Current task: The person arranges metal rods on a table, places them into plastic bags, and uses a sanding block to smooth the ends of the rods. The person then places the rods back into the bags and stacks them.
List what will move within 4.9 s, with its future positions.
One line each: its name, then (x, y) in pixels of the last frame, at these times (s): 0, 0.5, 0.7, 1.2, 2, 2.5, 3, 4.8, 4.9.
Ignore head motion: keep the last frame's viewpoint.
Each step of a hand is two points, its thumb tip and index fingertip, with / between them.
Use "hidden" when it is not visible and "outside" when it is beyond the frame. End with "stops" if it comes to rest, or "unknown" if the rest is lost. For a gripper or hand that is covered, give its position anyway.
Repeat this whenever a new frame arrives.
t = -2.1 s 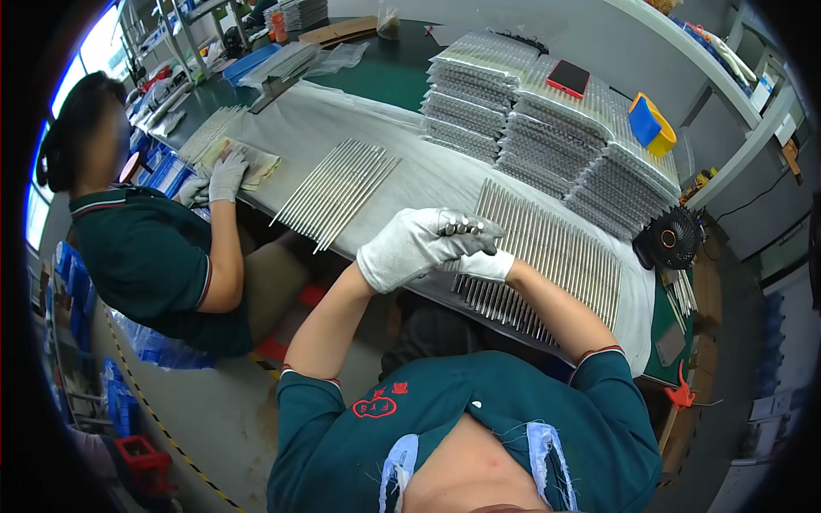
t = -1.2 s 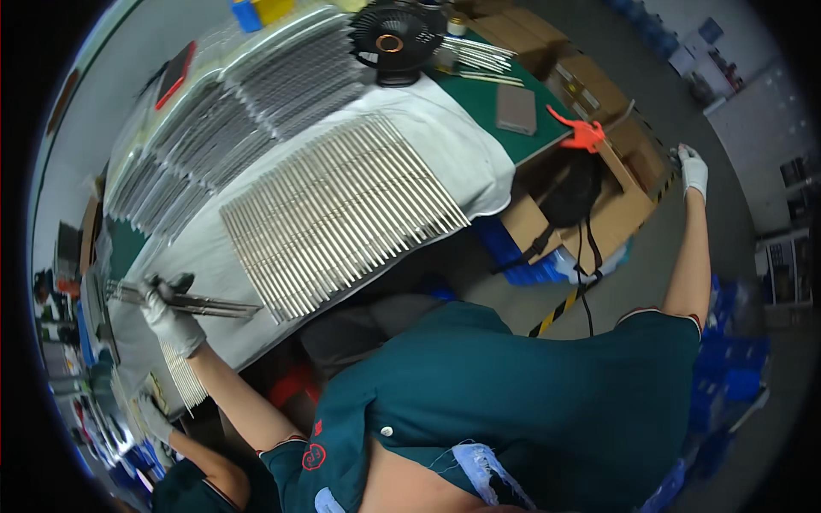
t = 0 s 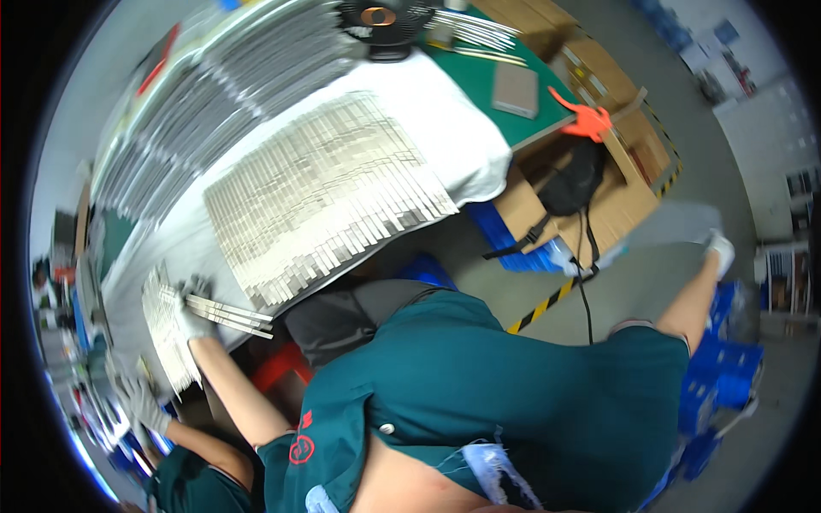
small bunch of metal rods: (218, 312) (222, 356) (232, 384) (205, 365) (272, 235) (254, 277) (259, 293) (224, 313) (222, 312)
clear plastic bag: (670, 226) (151, 403) (131, 312) (168, 281) (185, 261) (186, 260) (188, 268) (247, 293) (247, 294)
left hand: (177, 287)/(183, 279) (179, 343)/(187, 330) (183, 365)/(196, 361) (161, 351)/(172, 340) (224, 295)/(213, 300) (219, 288)/(220, 294) (225, 286)/(216, 275) (269, 338)/(286, 325) (265, 340)/(282, 325)
right hand: (717, 230)/(718, 242) (134, 262)/(122, 257) (182, 264)/(174, 249) (219, 296)/(196, 264) (272, 232)/(271, 246) (288, 289)/(297, 278) (267, 300)/(274, 302) (272, 238)/(309, 247) (272, 251)/(308, 254)

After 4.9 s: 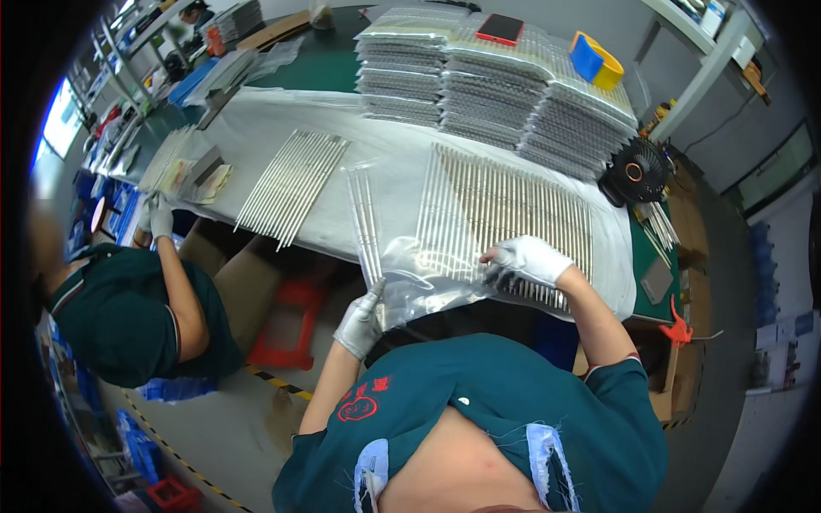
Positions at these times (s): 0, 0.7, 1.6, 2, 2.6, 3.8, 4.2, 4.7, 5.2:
small bunch of metal rods: (366, 231) (368, 220) (361, 237) (290, 154) (263, 104) (266, 90) stops
clear plastic bag: (413, 244) (401, 220) (394, 229) (328, 150) (288, 100) (284, 92) stops
left hand: (382, 284)/(400, 287) (343, 274)/(353, 268) (374, 296)/(387, 296) (295, 206)/(309, 202) (261, 111)/(266, 114) (270, 115)/(260, 115) (339, 133)/(334, 111) (464, 224)/(464, 188) (461, 222)/(465, 190)
right hand: (489, 245)/(487, 266) (435, 241)/(419, 282) (398, 238)/(416, 252) (340, 181)/(341, 178) (436, 185)/(434, 185) (439, 212)/(437, 209) (448, 270)/(441, 235) (656, 277)/(658, 261) (685, 285)/(688, 276)

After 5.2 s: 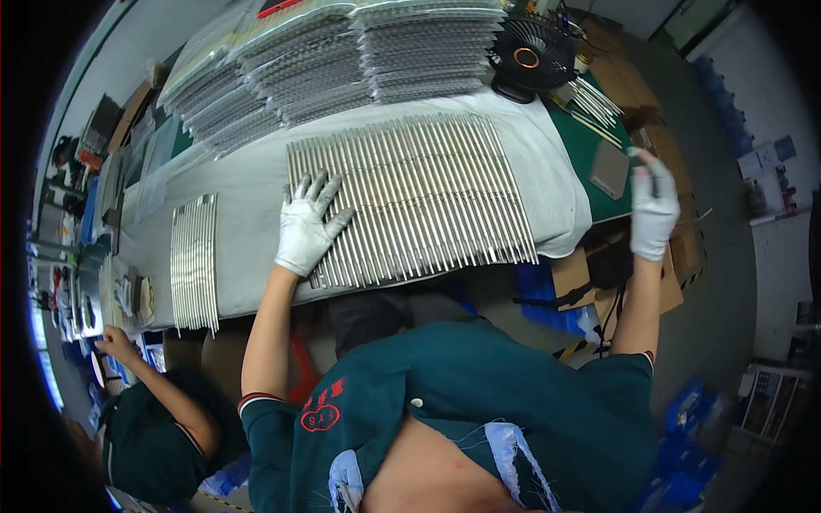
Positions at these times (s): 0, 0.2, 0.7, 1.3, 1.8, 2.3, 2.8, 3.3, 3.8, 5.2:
clear plastic bag: hidden hidden hidden hidden (606, 344) (626, 337) (762, 179) (198, 208) (260, 235) (294, 232)
left hand: (349, 212)/(337, 177) (342, 211)/(332, 178) (323, 210)/(321, 181) (319, 208)/(319, 181) unknown
right hand: (649, 176)/(649, 162) (744, 262)/(742, 257) (623, 333)/(619, 338) (617, 336)/(615, 339) (617, 333)/(616, 337) (647, 335)/(643, 338) (809, 253)/(806, 232) (117, 128)/(140, 109) (291, 294)/(279, 270) (317, 300)/(329, 292)

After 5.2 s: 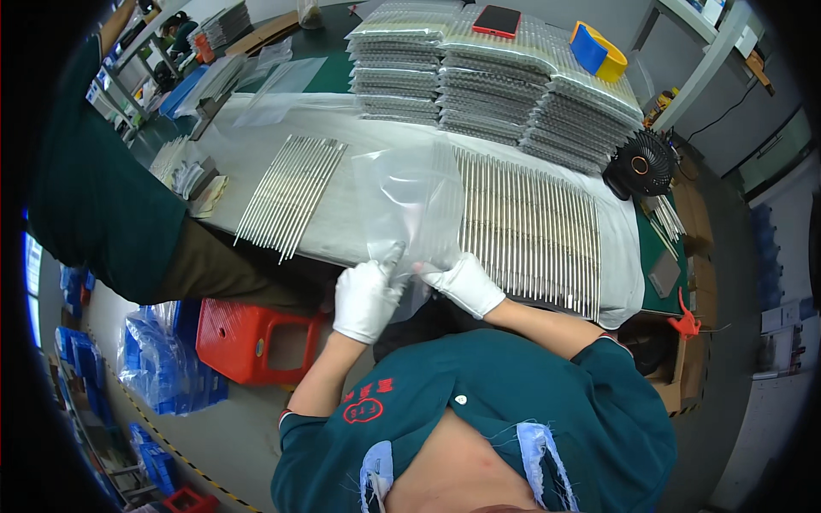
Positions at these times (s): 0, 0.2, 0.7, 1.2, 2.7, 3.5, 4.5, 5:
clear plastic bag: (410, 215) (370, 198) (359, 203) stops
large bundle of metal rods: (507, 224) (507, 224) (507, 224) (507, 224) (472, 246) (471, 248) (491, 138) (456, 141)
left hand: (389, 270)/(389, 242) (307, 212)/(309, 185) (311, 221)/(302, 183) (441, 254)/(437, 206) (402, 273)/(423, 230) (436, 266)/(470, 251) (519, 95)/(513, 93) (474, 98)/(469, 88)
right hand: (417, 277)/(425, 278) (410, 264)/(418, 284) (448, 272)/(444, 260) (474, 199)/(476, 172) (533, 322)/(531, 268) (524, 300)/(514, 265) (497, 126)/(495, 122) (446, 168)/(440, 144)

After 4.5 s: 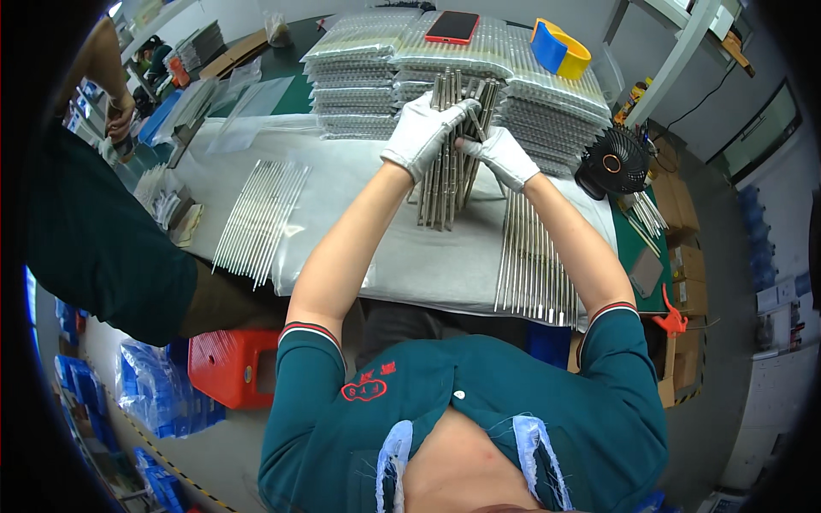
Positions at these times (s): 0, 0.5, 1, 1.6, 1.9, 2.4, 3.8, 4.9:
large bundle of metal rods: (448, 151) (409, 153) (396, 176) (412, 183) (420, 178) (423, 176) (435, 278) (435, 254)
left hand: (469, 106)/(465, 103) (421, 114)/(418, 103) (428, 170)/(400, 130) (438, 199)/(430, 163) (444, 198)/(436, 159) (443, 189)/(424, 154) (449, 296)/(448, 247) (450, 276)/(450, 243)
right hand: (450, 140)/(451, 134) (400, 188)/(397, 162) (394, 239)/(384, 206) (403, 243)/(394, 221) (407, 239)/(398, 211) (412, 240)/(398, 205) (422, 271)/(403, 249) (419, 266)/(402, 237)

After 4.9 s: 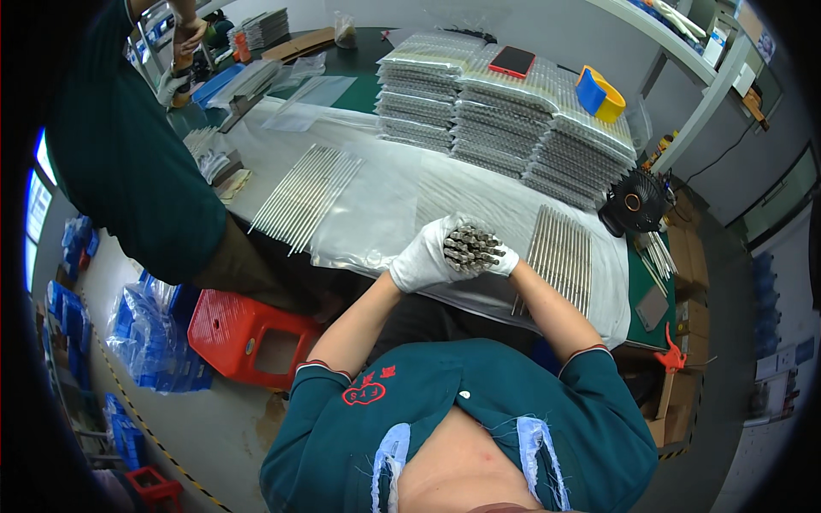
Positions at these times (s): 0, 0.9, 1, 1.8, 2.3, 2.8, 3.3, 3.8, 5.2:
large bundle of metal rods: (472, 248) (476, 242) (475, 242) (468, 220) (463, 217) (462, 200) (457, 181) (463, 192) (439, 181)
left hand: (483, 268)/(488, 238) (480, 266)/(486, 232) (480, 266)/(486, 231) (479, 244)/(485, 217) (477, 242)/(484, 212) (481, 220)/(476, 192) (478, 198)/(473, 168) (477, 218)/(478, 194) (453, 173)/(447, 165)
right hand: (454, 258)/(443, 232) (458, 252)/(448, 223) (457, 252)/(447, 223) (450, 250)/(437, 215) (449, 253)/(435, 212) (436, 238)/(430, 199) (432, 237)/(426, 197) (432, 253)/(425, 214) (427, 243)/(428, 226)

